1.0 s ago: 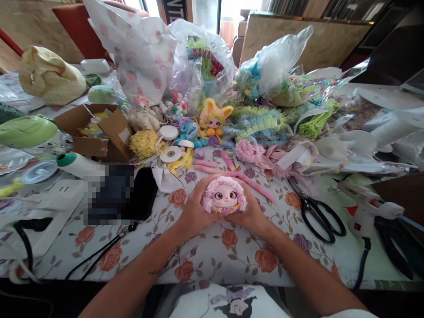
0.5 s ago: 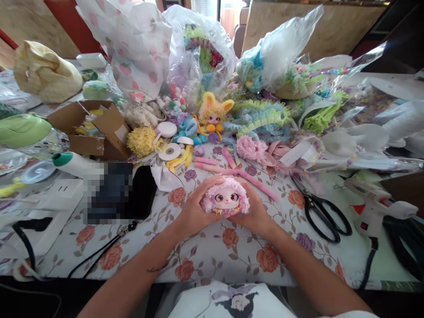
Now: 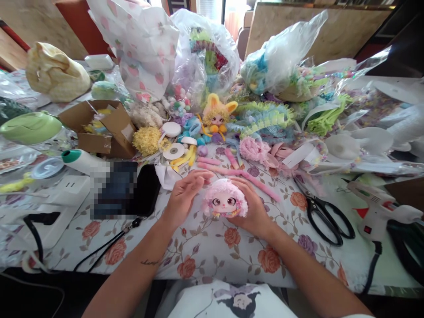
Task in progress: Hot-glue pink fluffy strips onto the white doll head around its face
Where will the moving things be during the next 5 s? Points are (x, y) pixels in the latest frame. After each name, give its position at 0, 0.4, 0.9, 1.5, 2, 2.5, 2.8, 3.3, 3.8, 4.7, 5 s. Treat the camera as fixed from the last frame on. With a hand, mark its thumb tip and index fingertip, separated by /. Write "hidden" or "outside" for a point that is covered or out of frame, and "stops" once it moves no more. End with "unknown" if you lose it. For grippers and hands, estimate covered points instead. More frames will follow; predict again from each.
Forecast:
left hand: (203, 180)/(214, 178) (213, 190)/(214, 189) (215, 190)/(215, 191) (214, 189)/(215, 192) (212, 186)/(213, 188) (214, 188)/(216, 188) (215, 189)/(218, 192) (209, 182)/(214, 181) (214, 190)/(221, 190) (232, 217)/(227, 182) (231, 219)/(230, 187)
right hand: (224, 213)/(227, 184) (223, 213)/(224, 185) (223, 214)/(224, 186) (222, 212)/(223, 185) (222, 213)/(224, 185) (219, 218)/(221, 185) (220, 219)/(221, 188) (221, 218)/(223, 185) (222, 221)/(221, 187) (240, 190)/(240, 193) (240, 187)/(239, 193)

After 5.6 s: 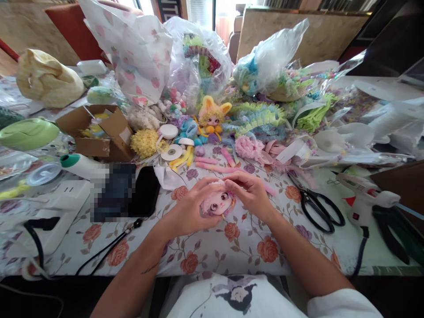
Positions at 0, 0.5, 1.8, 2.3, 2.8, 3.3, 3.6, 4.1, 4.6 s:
pink fluffy doll: (217, 201) (217, 191) (221, 195) (219, 194) (221, 193) (225, 197) stops
white hot glue gun: (366, 196) (366, 196) (366, 196) (367, 197) (385, 198) (283, 215) (280, 214) (276, 213) (281, 213)
left hand: (219, 215)/(228, 188) (226, 201)/(222, 177) (231, 210)/(224, 184) (229, 209)/(222, 181) (227, 204)/(223, 181) (231, 207)/(231, 186) stops
right hand: (228, 182)/(223, 185) (227, 190)/(227, 172) (264, 187)/(261, 179) (351, 213)/(363, 216) (350, 203)/(349, 205) (269, 228)/(269, 238) (266, 226)/(271, 241) (263, 226)/(272, 245) (266, 225)/(273, 245)

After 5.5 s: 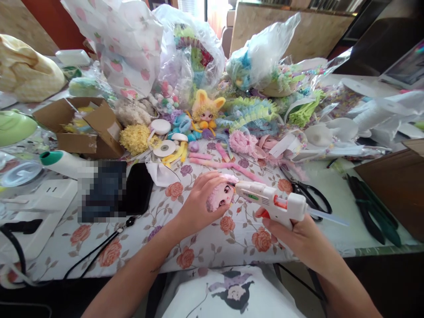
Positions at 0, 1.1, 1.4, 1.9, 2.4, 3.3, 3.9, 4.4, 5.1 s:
pink fluffy doll: (221, 193) (213, 186) (214, 186) (213, 186) (213, 187) (210, 189) (209, 192) stops
white hot glue gun: (277, 205) (337, 189) (353, 184) stops
left hand: (227, 202)/(228, 180) (220, 193)/(213, 171) (221, 196)/(215, 171) (222, 196)/(213, 168) (221, 195)/(213, 168) (208, 181)/(209, 166) (206, 177)/(209, 176) stops

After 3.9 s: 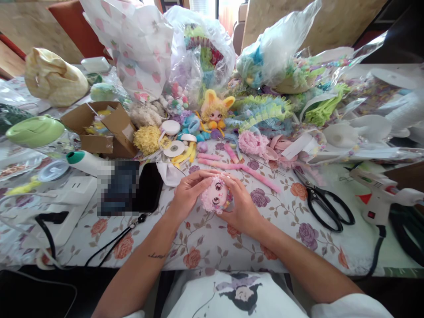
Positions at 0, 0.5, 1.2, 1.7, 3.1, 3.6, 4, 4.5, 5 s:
pink fluffy doll: (216, 194) (216, 194) (217, 196) (225, 190) (229, 188) (223, 189) (222, 190) stops
left hand: (213, 179)/(217, 178) (215, 180)/(218, 181) (214, 180)/(218, 180) (213, 179)/(221, 173) (218, 183)/(226, 171) (202, 178)/(210, 171) (205, 184)/(213, 175) (207, 181)/(209, 174) (213, 183)/(213, 173)
right hand: (219, 206)/(218, 177) (219, 206)/(218, 180) (220, 206)/(219, 181) (219, 202)/(230, 175) (221, 198)/(234, 175) (220, 201)/(234, 178) (219, 203)/(233, 179) (220, 198)/(230, 179) (221, 198)/(225, 182)

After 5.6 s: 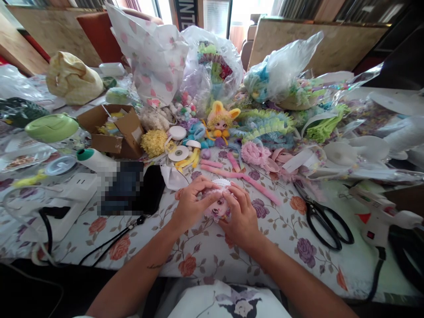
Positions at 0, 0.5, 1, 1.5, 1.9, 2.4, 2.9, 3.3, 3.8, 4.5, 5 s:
pink fluffy doll: (219, 199) (218, 201) (217, 200) (219, 198) (233, 185) (244, 184) (250, 182) (253, 179) (255, 179) stops
left hand: (221, 192)/(220, 191) (218, 190)/(217, 193) (216, 187)/(214, 192) (219, 188)/(219, 190) (234, 179)/(231, 172) (241, 163)/(238, 163) (246, 173)/(242, 168) (248, 171)/(242, 164) (252, 176)/(244, 169) (251, 173)/(244, 172) (254, 178)/(245, 172)
right hand: (222, 210)/(221, 194) (223, 211)/(221, 194) (224, 210)/(220, 193) (224, 208)/(221, 191) (239, 195)/(241, 178) (242, 194)/(254, 173) (241, 191)/(258, 172) (242, 188)/(264, 171) (244, 188)/(266, 171) (246, 185)/(270, 169) (246, 185)/(269, 170)

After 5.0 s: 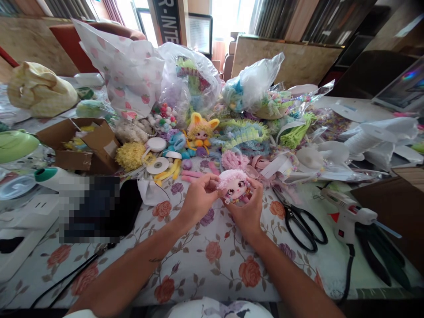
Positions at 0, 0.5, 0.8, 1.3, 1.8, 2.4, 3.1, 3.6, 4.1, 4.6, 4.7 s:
pink fluffy doll: (234, 187) (233, 187) (232, 188) (232, 188) (231, 189) (218, 197) (203, 200) (200, 189) stops
left hand: (230, 188)/(223, 183) (226, 182)/(220, 178) (222, 179)/(218, 177) (223, 180)/(219, 178) (222, 183)/(220, 178) (222, 181)/(220, 183) (197, 172)/(201, 164) (195, 123)/(198, 121) (196, 104)/(193, 98) unknown
right hand: (225, 195)/(245, 179) (225, 197)/(244, 179) (225, 198)/(244, 179) (224, 198)/(244, 179) (225, 198)/(242, 181) (226, 207)/(228, 187) (209, 213)/(208, 189) (198, 203)/(201, 171) (207, 100)/(196, 86) (209, 90)/(212, 85) (219, 78)/(222, 75)

